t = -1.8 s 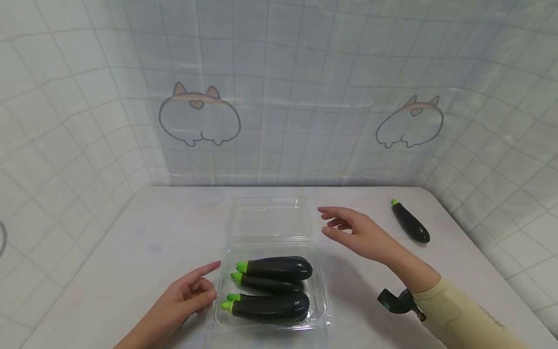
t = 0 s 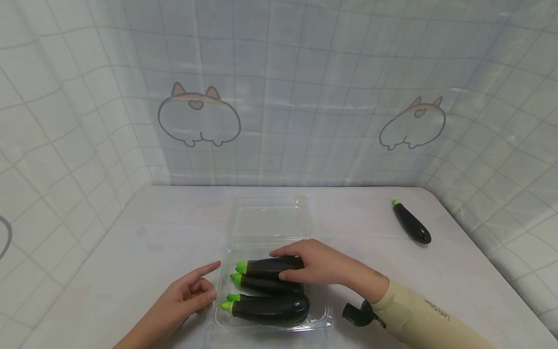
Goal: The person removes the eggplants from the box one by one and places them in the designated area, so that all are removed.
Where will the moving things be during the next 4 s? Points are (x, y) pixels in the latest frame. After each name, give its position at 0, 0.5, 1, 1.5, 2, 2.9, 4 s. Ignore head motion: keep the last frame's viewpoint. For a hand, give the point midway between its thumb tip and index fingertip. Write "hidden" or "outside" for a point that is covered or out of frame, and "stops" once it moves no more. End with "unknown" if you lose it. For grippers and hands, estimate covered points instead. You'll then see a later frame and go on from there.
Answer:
dark eggplant with green stem: (276, 268) (277, 264) (289, 251) (307, 237) (327, 226) (358, 215) (380, 216)
right hand: (267, 269) (269, 270) (282, 258) (301, 245) (319, 233) (350, 219) (371, 219)

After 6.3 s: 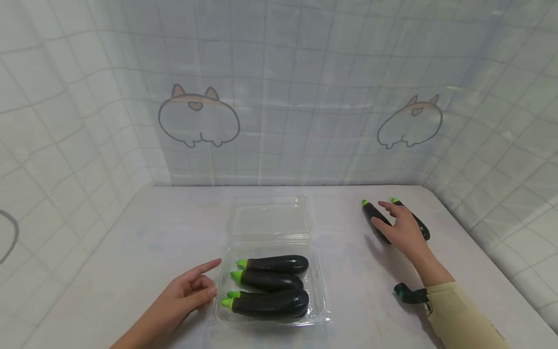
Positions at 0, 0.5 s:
right hand: (371, 211) (345, 211)

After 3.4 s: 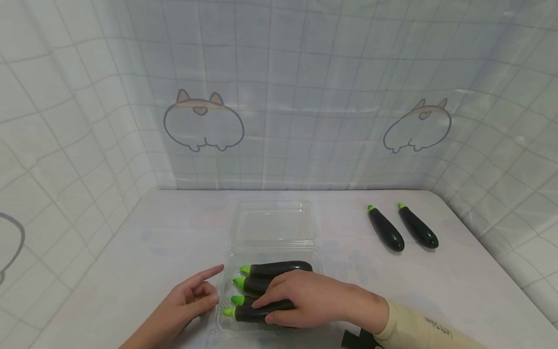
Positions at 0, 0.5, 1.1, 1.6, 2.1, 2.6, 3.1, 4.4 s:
dark eggplant with green stem: (269, 312) (269, 310) (272, 292) (282, 270) (298, 248) (312, 233) (323, 225) (346, 222)
right hand: (252, 317) (254, 318) (261, 299) (275, 277) (291, 253) (304, 240) (313, 229) (336, 219)

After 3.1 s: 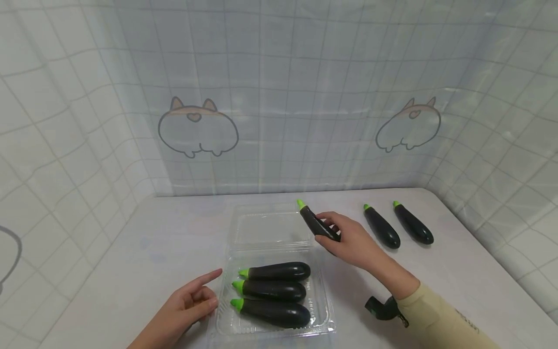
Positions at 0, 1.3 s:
dark eggplant with green stem: (319, 225) (342, 222)
right hand: (309, 230) (332, 219)

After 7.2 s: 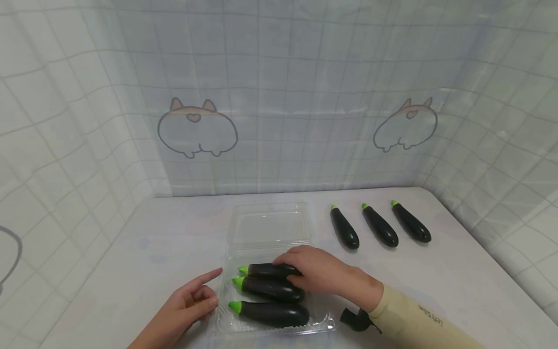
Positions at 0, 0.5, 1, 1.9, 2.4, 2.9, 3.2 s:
long dark eggplant with green stem: (275, 270) (276, 265) (279, 261) (275, 270) (278, 266) (292, 258) (304, 253)
right hand: (274, 274) (276, 268) (278, 266) (272, 276) (277, 271) (292, 261) (303, 257)

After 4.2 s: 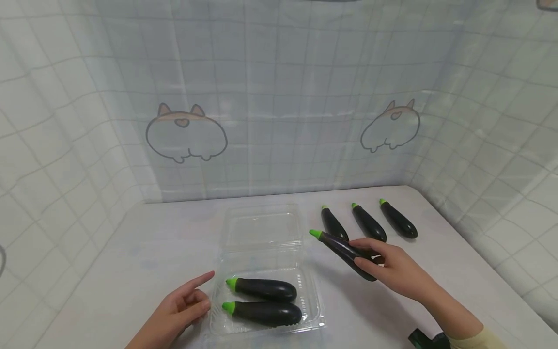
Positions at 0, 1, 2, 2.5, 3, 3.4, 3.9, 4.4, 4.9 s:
long dark eggplant with green stem: (344, 252) (370, 273) (374, 278) (375, 281) (374, 286) (373, 287) stops
right hand: (346, 256) (371, 273) (375, 278) stops

